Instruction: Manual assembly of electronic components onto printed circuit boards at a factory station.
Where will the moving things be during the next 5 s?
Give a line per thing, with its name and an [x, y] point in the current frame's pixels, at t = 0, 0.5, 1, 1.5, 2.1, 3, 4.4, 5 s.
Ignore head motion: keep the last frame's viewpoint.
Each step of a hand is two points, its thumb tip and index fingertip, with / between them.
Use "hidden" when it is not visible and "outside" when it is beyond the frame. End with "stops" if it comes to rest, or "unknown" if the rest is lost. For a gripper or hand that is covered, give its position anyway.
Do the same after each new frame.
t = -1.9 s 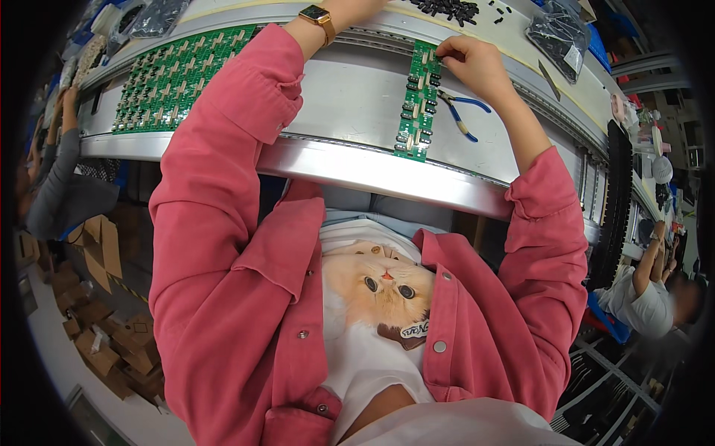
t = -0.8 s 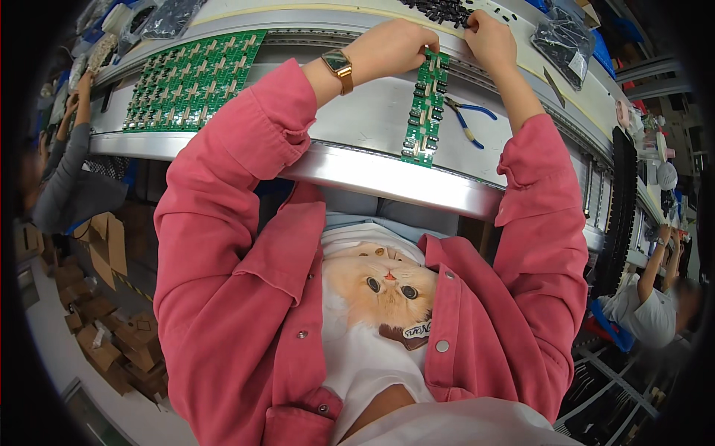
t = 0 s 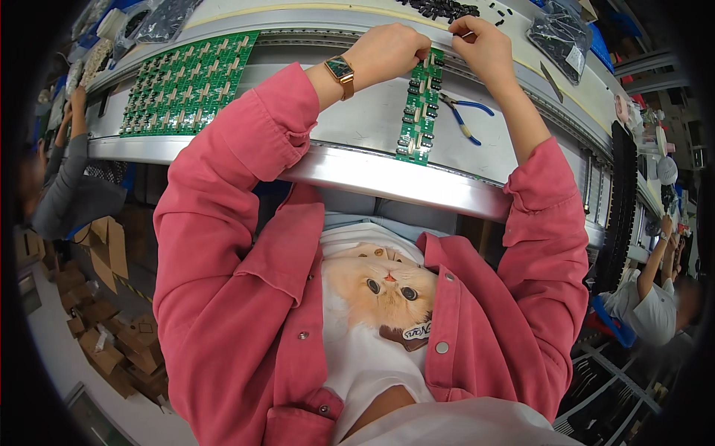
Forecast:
narrow green circuit board: [421, 106] [421, 106] [421, 106] [421, 106] [421, 106] [421, 106] [449, 97] [634, 210]
small black capacitor: [459, 35] [450, 51] [439, 58] [437, 58] [440, 58] [443, 65] hidden hidden
left hand: [409, 58]/[413, 57] outside outside [397, 12]/[403, 9] [412, 67]/[418, 64] [415, 69]/[417, 66] [368, 122]/[363, 113] [477, 121]/[471, 116]
right hand: [457, 42]/[451, 31] [456, 58]/[449, 49] [450, 60]/[439, 53] [447, 60]/[438, 55] [452, 56]/[443, 53] [455, 66]/[445, 63] [445, 76]/[472, 57] [650, 194]/[649, 211]

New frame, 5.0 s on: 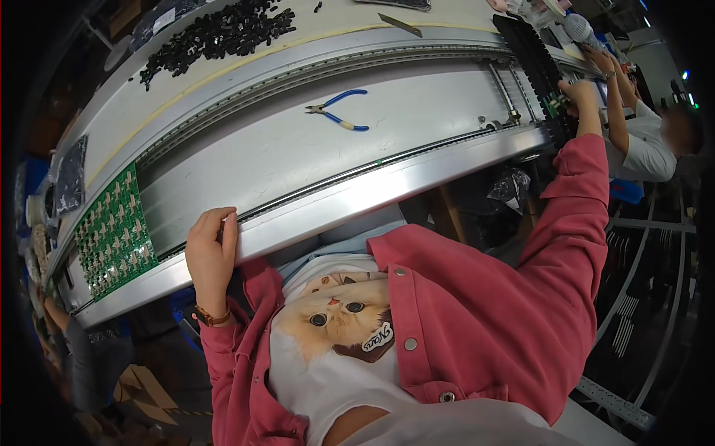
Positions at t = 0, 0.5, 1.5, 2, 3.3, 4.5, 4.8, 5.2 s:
narrow green circuit board: [557, 105] [555, 108] [559, 128] stops
narrow green circuit board: [135, 217] [135, 217] [127, 224] [119, 220] [255, 180] stops
small black capacitor: hidden hidden hidden hidden hidden [212, 146] [250, 183] [262, 202]
left hand: [234, 220]/[233, 215] [213, 238]/[213, 233] [135, 291]/[132, 289] [144, 287]/[146, 284] [194, 261]/[198, 237] [143, 145]/[147, 139] [152, 149]/[155, 146] [170, 229]/[171, 224]
right hand: [561, 82]/[571, 101] [557, 92]/[568, 110] [101, 250]/[108, 251] [107, 237]/[111, 239] [212, 227]/[219, 236] [171, 197]/[169, 190] [206, 239]/[199, 228] [221, 252]/[213, 242]

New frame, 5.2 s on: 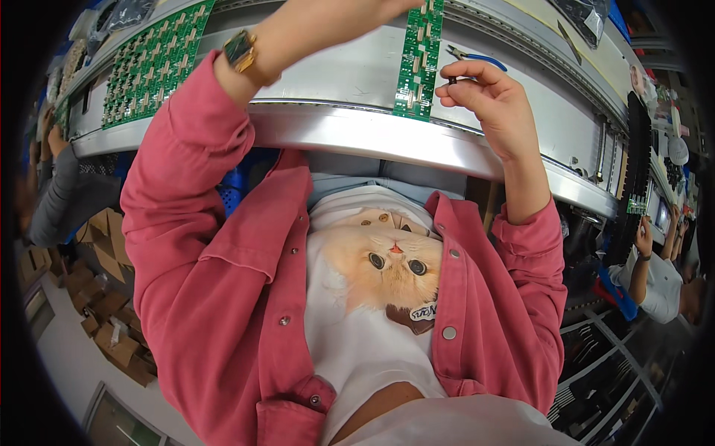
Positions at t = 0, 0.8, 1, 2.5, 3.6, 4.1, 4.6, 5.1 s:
small black capacitor: [452, 80] [427, 96] [425, 97] [426, 100] [426, 100] [426, 100] [426, 100] hidden
small black capacitor: hidden [384, 90] [385, 94] [393, 85] [409, 96] [408, 97] [398, 104] [398, 104]
small black capacitor: hidden hidden hidden hidden hidden [463, 16] [431, 74] [427, 92]
left hand: [395, 7]/[395, 5] [365, 100]/[379, 87] [367, 98]/[379, 85] [378, 86]/[389, 73] [415, 97]/[422, 90] [409, 107]/[417, 98] outside outside
right hand: [448, 90]/[440, 71] [430, 100]/[421, 92] [427, 99]/[418, 91] [494, 12]/[484, 2] outside [489, 26]/[480, 17] [440, 97]/[425, 85] [434, 109]/[422, 101]

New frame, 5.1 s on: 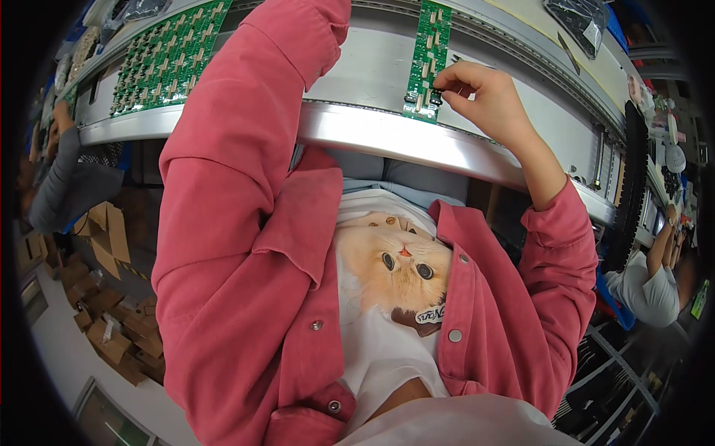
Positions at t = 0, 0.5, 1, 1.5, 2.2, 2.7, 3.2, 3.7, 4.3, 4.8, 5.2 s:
small black capacitor: hidden hidden [452, 56] [420, 96] [425, 104] [411, 104] [411, 104] [411, 104] [411, 104] hidden hidden
small black capacitor: hidden hidden hidden hidden hidden [447, 54] [440, 79] [442, 67] [448, 63] [453, 58] [453, 58]
small black capacitor: hidden hidden hidden hidden hidden hidden hidden hidden hidden [437, 36] [427, 52]
left hand: outside outside [453, 57]/[462, 48] [420, 98]/[428, 91] [416, 104]/[422, 99] outside outside outside outside [427, 35]/[436, 29] [416, 48]/[417, 46]
right hand: [449, 96]/[439, 88] [457, 87]/[447, 82] outside outside [484, 1]/outside [454, 65]/[446, 53] [451, 82]/[444, 75] [454, 70]/[444, 64] [463, 64]/[454, 59] outside outside

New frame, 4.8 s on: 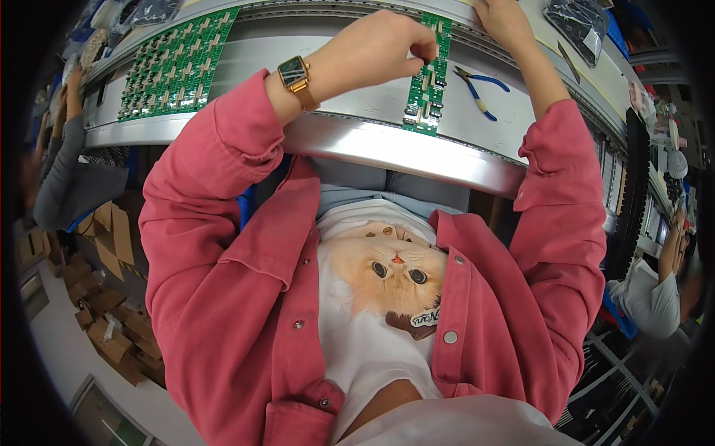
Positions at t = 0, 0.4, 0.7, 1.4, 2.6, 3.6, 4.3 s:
small black capacitor: [427, 61] [418, 76] [419, 77] [417, 78] [417, 78] hidden hidden
small black capacitor: hidden hidden hidden [505, 2] [437, 76] stops
left hand: [417, 61]/[426, 54] [407, 73]/[408, 71] [410, 73]/[411, 71] [408, 23]/[407, 19] outside [411, 80]/[410, 76] [413, 78]/[411, 75]
right hand: [486, 14]/[486, 10] [488, 8]/[491, 11] [491, 9]/[492, 11] [495, 17]/[494, 13] [448, 76]/[442, 71] [483, 7]/[482, 6] [482, 17]/[474, 11]

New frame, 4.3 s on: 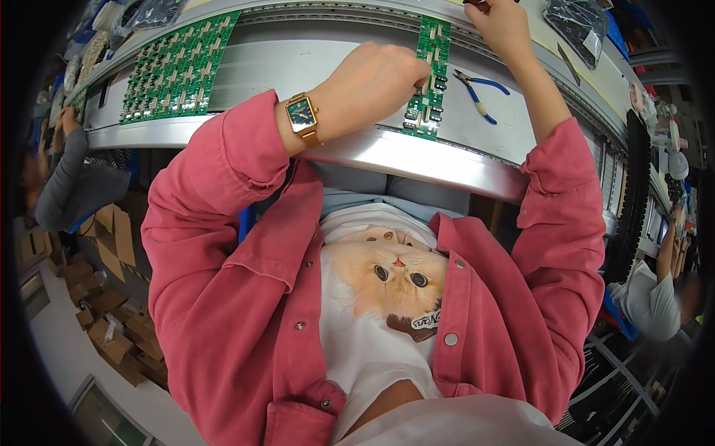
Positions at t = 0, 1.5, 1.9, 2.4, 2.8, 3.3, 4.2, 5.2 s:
small black capacitor: [469, 3] [434, 61] [431, 61] [436, 56] [436, 56] [436, 56] hidden hidden
small black capacitor: hidden hidden hidden [421, 31] [416, 50] [417, 52] stops
small black capacitor: hidden hidden hidden hidden hidden outside [439, 47] [436, 51]
left hand: [411, 84]/[409, 81] outside outside [413, 29]/[419, 27] [403, 46]/[407, 44] [406, 46]/[408, 44] outside outside
right hand: [480, 21]/[471, 15] [448, 63]/[439, 58] [444, 62]/[435, 56] [457, 3]/[455, 2] outside/[459, 2] [472, 3]/[466, 2] [448, 51]/[440, 44] [458, 30]/[449, 24]

